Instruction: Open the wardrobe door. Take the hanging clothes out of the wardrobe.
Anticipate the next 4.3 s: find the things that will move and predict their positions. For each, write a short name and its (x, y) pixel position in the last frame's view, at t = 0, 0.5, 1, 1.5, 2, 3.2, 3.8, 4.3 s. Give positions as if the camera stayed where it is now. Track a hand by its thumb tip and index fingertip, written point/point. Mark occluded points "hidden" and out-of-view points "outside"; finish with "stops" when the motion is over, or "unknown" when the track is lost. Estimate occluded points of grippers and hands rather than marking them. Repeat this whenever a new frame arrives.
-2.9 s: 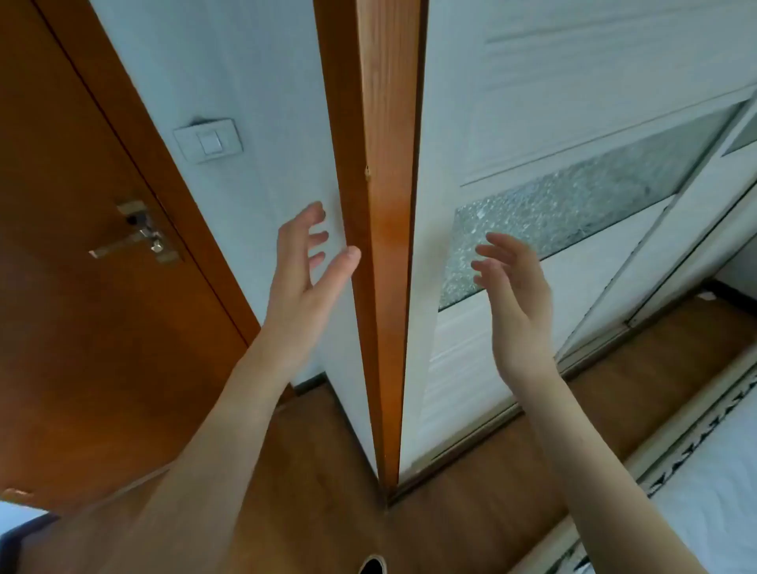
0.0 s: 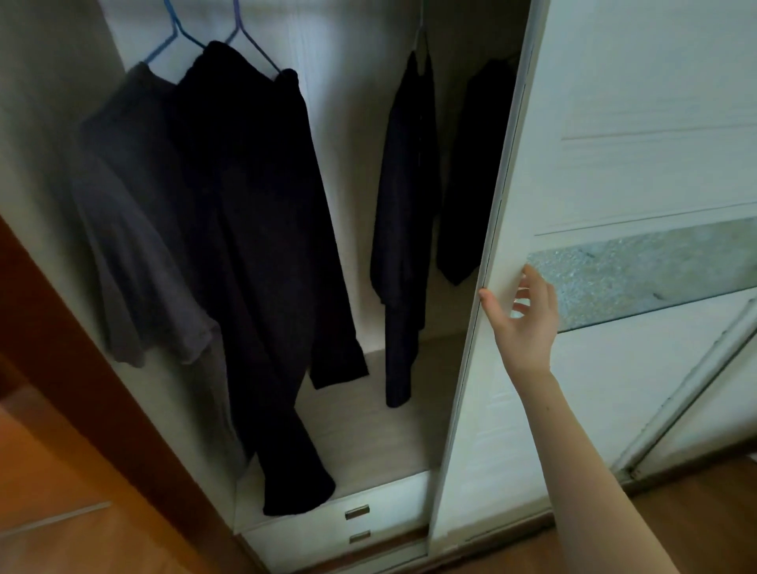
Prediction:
white sliding wardrobe door: (656, 278) (656, 279) (528, 396) stops
gray T-shirt on blue hanger: (160, 237) (160, 237) (160, 237) (160, 237) (141, 219) (201, 352) (218, 438) (358, 493)
black drawstring pants on purple hanger: (266, 260) (266, 260) (266, 260) (266, 260) (283, 232) (378, 329) (425, 508) outside
right hand: (483, 291)/(519, 265) (563, 270)/(596, 257) (438, 258)/(442, 242) (268, 93)/(256, 96) (222, 23)/(231, 38) (319, 173)/(305, 178) (402, 361)/(383, 374) unknown

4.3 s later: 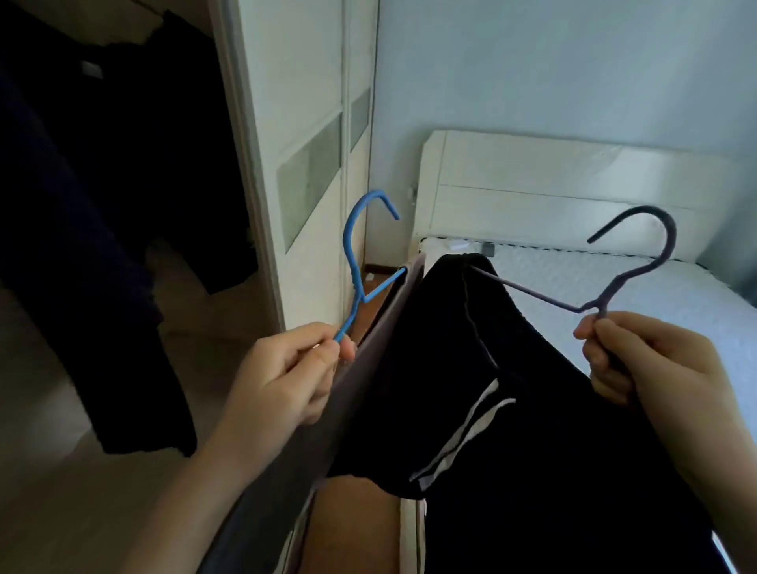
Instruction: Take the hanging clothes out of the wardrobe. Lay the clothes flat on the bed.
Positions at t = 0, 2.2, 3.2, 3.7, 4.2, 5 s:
gray T-shirt on blue hanger: (296, 485) hidden hidden hidden (551, 368) (551, 368)
black drawstring pants on purple hanger: (520, 450) hidden hidden hidden hidden (616, 522)

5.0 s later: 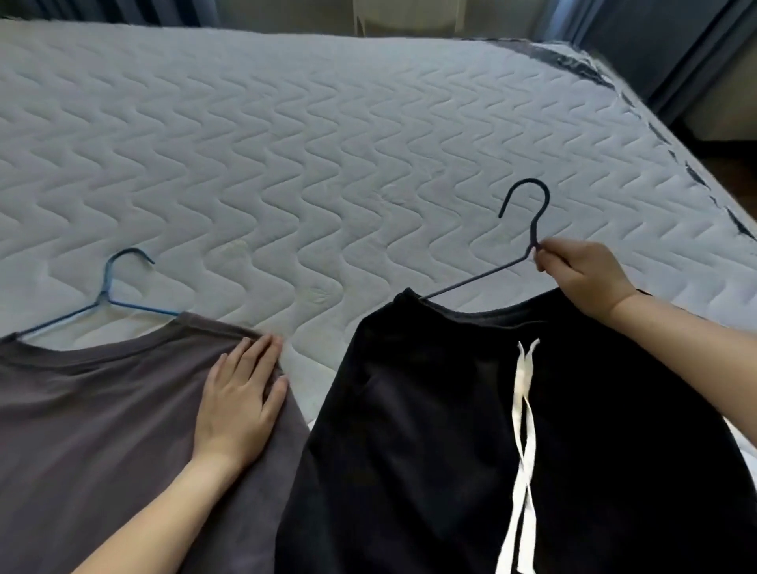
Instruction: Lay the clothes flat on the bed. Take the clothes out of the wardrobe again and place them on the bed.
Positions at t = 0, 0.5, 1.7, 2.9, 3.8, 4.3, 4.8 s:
black drawstring pants on purple hanger: (509, 462) (484, 461) outside outside outside hidden hidden
left hand: (282, 379)/(276, 344) (283, 380)/(277, 344) outside unknown
right hand: (539, 254)/(542, 273) (500, 273)/(497, 275) outside unknown

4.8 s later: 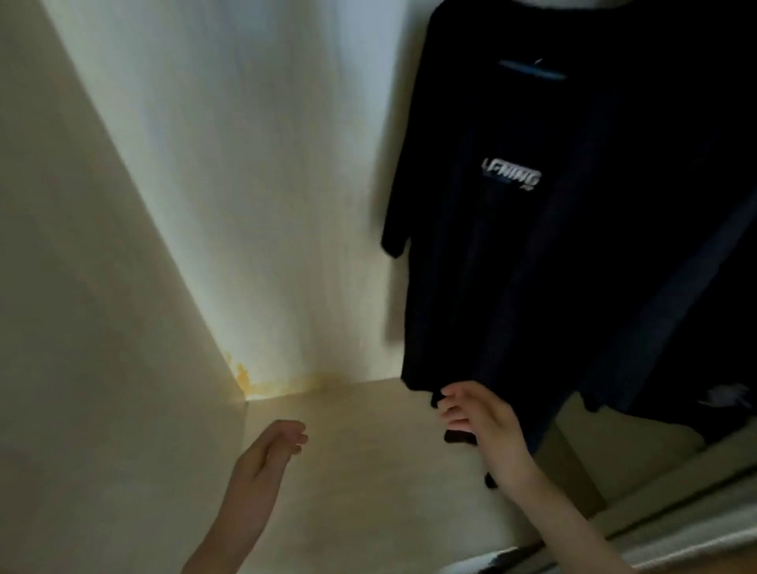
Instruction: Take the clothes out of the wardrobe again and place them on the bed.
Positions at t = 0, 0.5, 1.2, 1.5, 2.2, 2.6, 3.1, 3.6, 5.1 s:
black Li-Ning T-shirt on blue hanger: (520, 225) (520, 225) (537, 212) (493, 205) (320, 547) outside hidden hidden hidden
navy shorts on purple hanger: (704, 367) (704, 367) (656, 233) (649, 201) (515, 447) (371, 571) outside outside hidden
left hand: (293, 438)/(310, 438) (550, 53)/(567, 62) outside outside (243, 464)/(261, 488) unknown
right hand: (462, 397)/(444, 400) outside outside outside (509, 333)/(515, 350) outside outside unknown

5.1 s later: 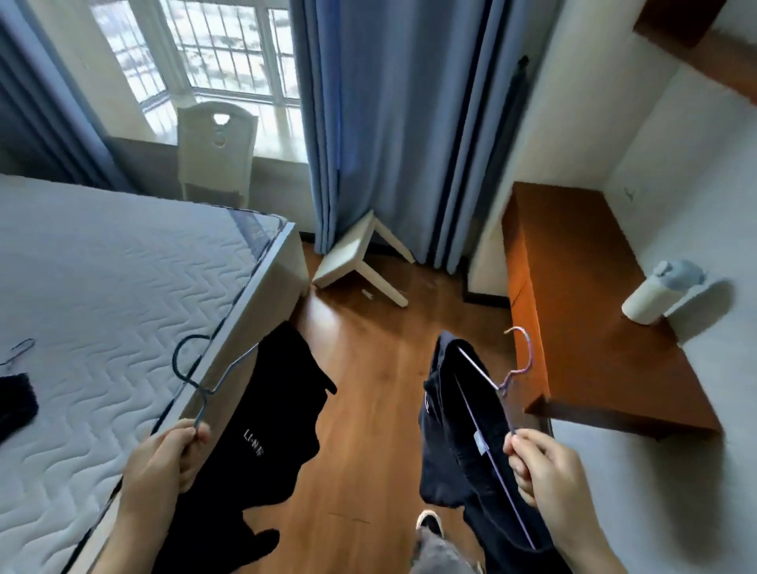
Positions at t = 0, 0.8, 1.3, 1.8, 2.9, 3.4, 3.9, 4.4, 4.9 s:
black Li-Ning T-shirt on blue hanger: (242, 462) (227, 384) (159, 280) hidden hidden hidden hidden (132, 345) (132, 345)
navy shorts on purple hanger: (479, 473) (345, 236) (269, 154) hidden hidden hidden hidden (168, 237) (190, 186)
left hand: (190, 428)/(209, 441) (162, 323)/(185, 324) (99, 209)/(118, 226) unknown
right hand: (510, 437)/(506, 462) (338, 184)/(337, 190) (256, 108)/(258, 108) unknown

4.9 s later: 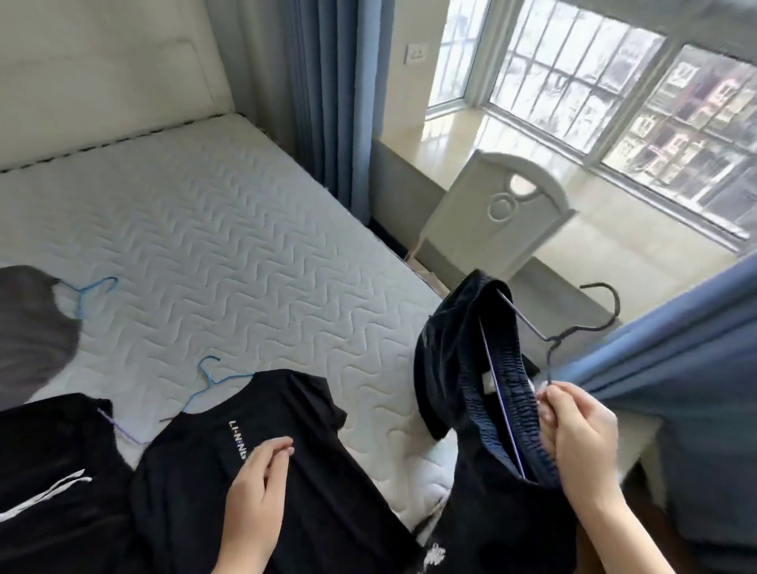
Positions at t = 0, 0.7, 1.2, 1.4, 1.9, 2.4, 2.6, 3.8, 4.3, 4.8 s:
navy shorts on purple hanger: (491, 450) (604, 450) (470, 397) (440, 367) (408, 343) (404, 344) (399, 346) (409, 357) stops
left hand: (287, 453)/(302, 445) (381, 471)/(382, 454) (328, 404)/(315, 388) (308, 379)/(295, 365) (294, 355)/(284, 344) (293, 353)/(284, 342) (294, 353)/(284, 341) (290, 339)/(285, 331) (286, 541)/(301, 518) outside
right hand: (548, 386)/(538, 404) (679, 382)/(684, 396) (430, 321)/(429, 321) (380, 313)/(376, 315) (341, 302)/(335, 303) (340, 303)/(333, 304) (332, 298)/(333, 300) (333, 291)/(336, 296) (413, 419)/(405, 431) outside

